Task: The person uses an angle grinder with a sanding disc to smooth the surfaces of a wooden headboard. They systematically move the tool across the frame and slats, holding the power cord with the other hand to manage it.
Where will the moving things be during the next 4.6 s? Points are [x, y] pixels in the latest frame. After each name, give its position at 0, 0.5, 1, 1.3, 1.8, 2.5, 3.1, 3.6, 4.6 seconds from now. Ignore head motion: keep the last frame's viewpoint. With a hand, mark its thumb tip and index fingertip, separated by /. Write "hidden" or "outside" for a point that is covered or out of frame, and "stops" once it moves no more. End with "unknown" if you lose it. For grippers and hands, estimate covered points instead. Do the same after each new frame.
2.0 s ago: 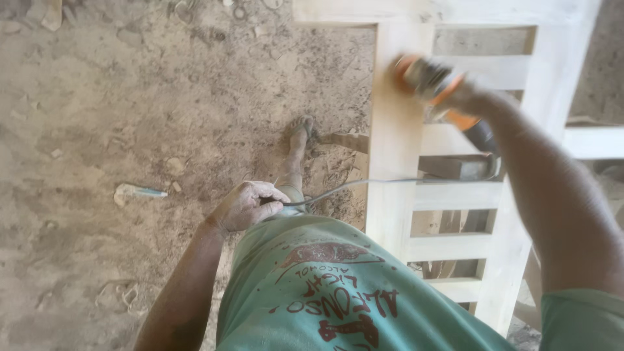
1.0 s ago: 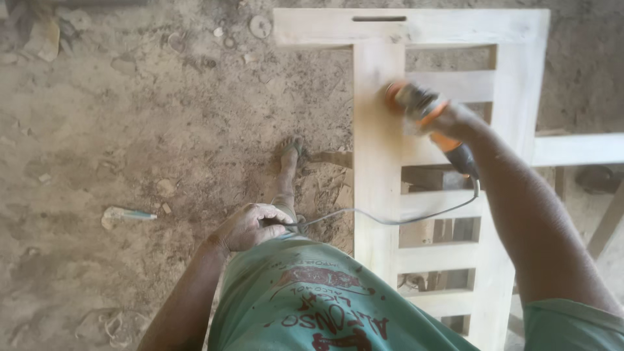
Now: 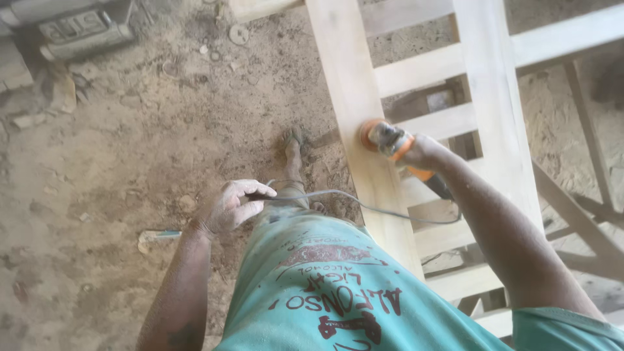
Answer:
orange angle grinder with sanding disc: [405, 153] [412, 195] outside [366, 57] [403, 239] [387, 196] outside [376, 274] [480, 212]
dark grey power cord: [363, 205] [366, 249] [340, 144] [326, 149] [380, 290] [382, 308] [328, 288] [324, 305] [441, 302]
left hand: [261, 208]/[275, 197] [278, 236]/[293, 220] [245, 197]/[255, 184] [233, 203]/[245, 197] [278, 277]/[290, 270] [272, 302]/[282, 300] [295, 254]/[299, 246] [349, 192]/[360, 167] [400, 139]/[399, 105]
right hand: [399, 166]/[400, 155] [402, 203]/[402, 188] [355, 10]/[354, 2] [355, 70]/[357, 62] [400, 256]/[402, 242] [377, 203]/[386, 191] outside [370, 270]/[378, 273] [471, 209]/[476, 200]

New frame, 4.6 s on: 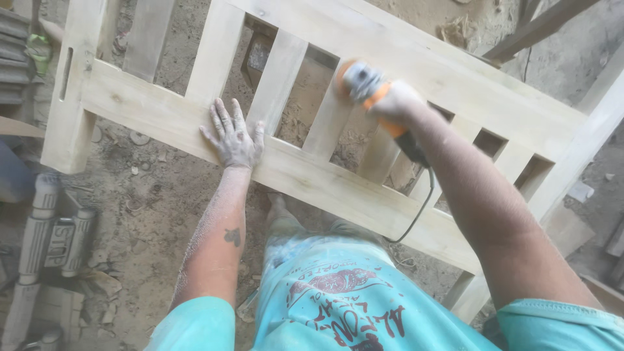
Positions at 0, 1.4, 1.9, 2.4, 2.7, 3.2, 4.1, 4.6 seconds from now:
orange angle grinder with sanding disc: [383, 107] [374, 52] [262, 8] [385, 65] [350, 52] [288, 92] [301, 61] [311, 112]
dark grey power cord: [419, 214] [306, 174] [250, 144] [291, 169] [284, 166] [308, 181] [319, 182] [340, 201]
left hand: [262, 123]/[233, 100] [176, 81]/[162, 52] [175, 89]/[163, 68] [174, 86]/[164, 64] [173, 87]/[170, 76] [178, 87]/[170, 77] [181, 90]/[176, 87] [187, 91]/[186, 94]
right hand: [371, 114]/[373, 99] [367, 27]/[381, 7] [244, 4]/outside [375, 49]/[389, 42] [336, 43]/[355, 27] [271, 99]/[279, 87] [281, 67]/[291, 50] [289, 108]/[293, 97]

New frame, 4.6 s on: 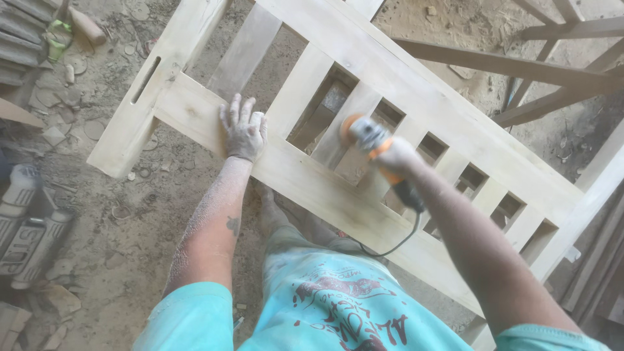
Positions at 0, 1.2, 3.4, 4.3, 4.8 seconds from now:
orange angle grinder with sanding disc: [382, 158] [426, 167] [403, 188] [387, 80] [291, 142]
dark grey power cord: [402, 243] [434, 266] [430, 275] [394, 207] [343, 216]
left hand: [267, 119]/[261, 120] [348, 161]/[344, 122] [327, 169]/[324, 141] [294, 167]/[283, 137] [215, 97]/[195, 62]
right hand: [364, 152]/[365, 142] [414, 170]/[418, 161] [393, 192]/[388, 184] [372, 84]/[382, 77] [278, 141]/[285, 134]

